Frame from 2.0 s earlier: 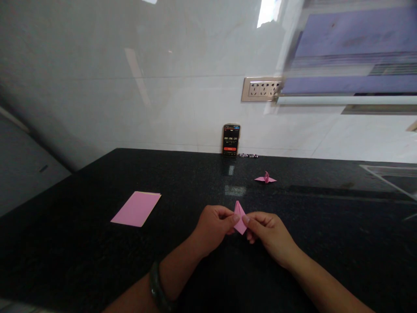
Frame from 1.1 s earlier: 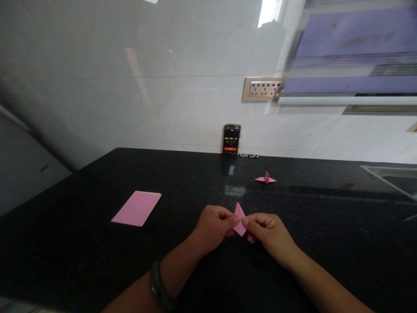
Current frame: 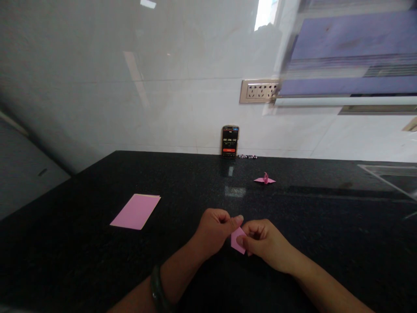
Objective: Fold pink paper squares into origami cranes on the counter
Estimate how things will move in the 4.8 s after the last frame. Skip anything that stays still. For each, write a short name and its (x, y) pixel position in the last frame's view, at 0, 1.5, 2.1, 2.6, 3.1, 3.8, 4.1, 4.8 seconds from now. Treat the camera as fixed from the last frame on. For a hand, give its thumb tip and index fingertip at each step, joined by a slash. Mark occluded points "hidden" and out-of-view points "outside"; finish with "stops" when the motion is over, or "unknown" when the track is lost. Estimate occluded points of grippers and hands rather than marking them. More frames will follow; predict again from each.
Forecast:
partly folded pink origami paper: (238, 239) (247, 224) (243, 223) (242, 221) (241, 224) stops
left hand: (242, 217)/(232, 234) (250, 231)/(246, 229) (243, 218)/(243, 219) (242, 218)/(243, 217) (242, 220)/(243, 219) (243, 222)/(244, 221) (243, 222)/(244, 220) (242, 219)/(240, 219)
right hand: (238, 240)/(242, 248) (252, 214)/(246, 209) (245, 222)/(247, 225) (248, 220)/(249, 211) (249, 222)/(245, 225) (248, 220)/(248, 229) (247, 220)/(247, 228) (244, 219)/(246, 212)

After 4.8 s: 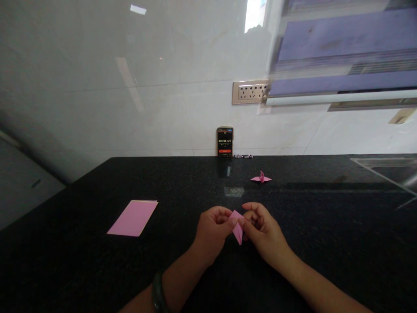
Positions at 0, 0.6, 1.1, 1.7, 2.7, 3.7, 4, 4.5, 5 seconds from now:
partly folded pink origami paper: (237, 226) (235, 220) (231, 216) (241, 223) (244, 229) (240, 225) (241, 228) (241, 224) (241, 232)
left hand: (238, 219)/(236, 218) (234, 214)/(233, 211) (231, 212)/(228, 206) (239, 219)/(239, 217) (239, 218)/(242, 217) (242, 222)/(243, 226) (240, 220)/(244, 229) (239, 219)/(241, 224) (238, 223)/(241, 233)
right hand: (240, 218)/(242, 211) (239, 218)/(242, 234) (234, 228)/(237, 229) (243, 218)/(242, 220) (246, 221)/(246, 223) (246, 220)/(244, 229) (245, 218)/(244, 227) (245, 217)/(244, 224) (245, 224)/(245, 238)

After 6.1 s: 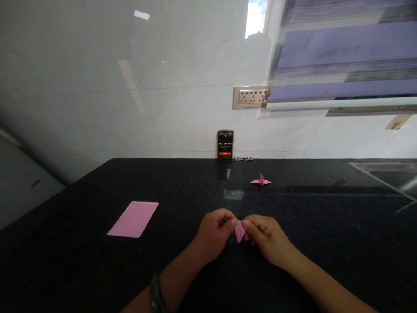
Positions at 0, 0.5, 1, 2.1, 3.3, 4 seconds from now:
left hand: (238, 221)/(238, 226) (234, 214)/(241, 217) (237, 215)/(243, 218) (240, 219)/(241, 217) (240, 223)/(239, 221) (236, 214)/(242, 223)
right hand: (244, 223)/(244, 239) (248, 220)/(240, 214) (241, 228)/(243, 232) (243, 221)/(242, 224) (242, 223)/(241, 223) (247, 224)/(245, 227)

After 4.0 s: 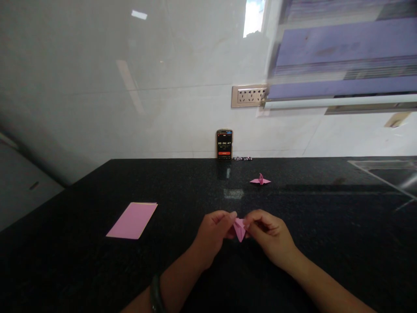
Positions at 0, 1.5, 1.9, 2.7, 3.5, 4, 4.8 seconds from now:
partly folded pink origami paper: (240, 229) (240, 229) (240, 230) (241, 235) (241, 230) (238, 231) (238, 220)
left hand: (235, 214)/(241, 223) (240, 224)/(242, 230) (240, 225)/(242, 231) (240, 227)/(241, 235) (238, 224)/(240, 231) (243, 228)/(238, 246) (235, 220)/(239, 226)
right hand: (246, 225)/(245, 228) (243, 224)/(241, 229) (243, 223)/(243, 230) (243, 227)/(244, 241) (245, 221)/(243, 234) (240, 227)/(239, 233) (244, 217)/(243, 226)

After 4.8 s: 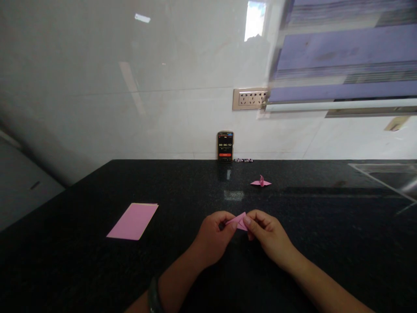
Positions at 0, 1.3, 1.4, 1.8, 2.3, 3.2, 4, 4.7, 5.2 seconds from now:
left hand: (237, 222)/(240, 227) (238, 222)/(240, 224) (239, 224)/(241, 225) (238, 219)/(242, 217) (236, 217)/(240, 216) (233, 211)/(241, 222) (231, 210)/(241, 222) (234, 211)/(242, 224) (235, 212)/(242, 226)
right hand: (246, 218)/(244, 227) (242, 223)/(239, 229) (243, 223)/(242, 224) (245, 223)/(243, 229) (245, 223)/(243, 219) (248, 217)/(247, 227) (249, 216)/(248, 231) (247, 220)/(244, 227) (248, 217)/(245, 227)

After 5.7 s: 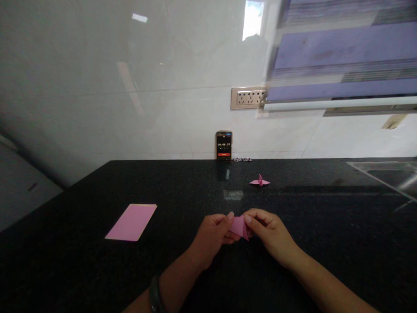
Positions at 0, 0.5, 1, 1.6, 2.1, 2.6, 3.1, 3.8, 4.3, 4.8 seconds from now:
partly folded pink origami paper: (239, 226) (239, 226) (234, 218) (236, 221) (238, 226) (241, 227) (240, 229) (241, 230) (241, 227) (239, 223)
left hand: (233, 213)/(241, 226) (234, 215)/(241, 226) (235, 220)/(236, 221) (239, 223)/(240, 226) (234, 215)/(242, 225) (236, 217)/(242, 226) (237, 217)/(242, 228) (237, 217)/(242, 229) (242, 227)/(242, 229) (240, 230)/(238, 225)
right hand: (246, 217)/(242, 225) (246, 218)/(243, 225) (245, 216)/(240, 218) (244, 221)/(243, 229) (242, 225)/(246, 234) (246, 221)/(246, 232) (245, 222)/(246, 234) (245, 221)/(247, 235) (250, 222)/(242, 220) (253, 222)/(245, 223)

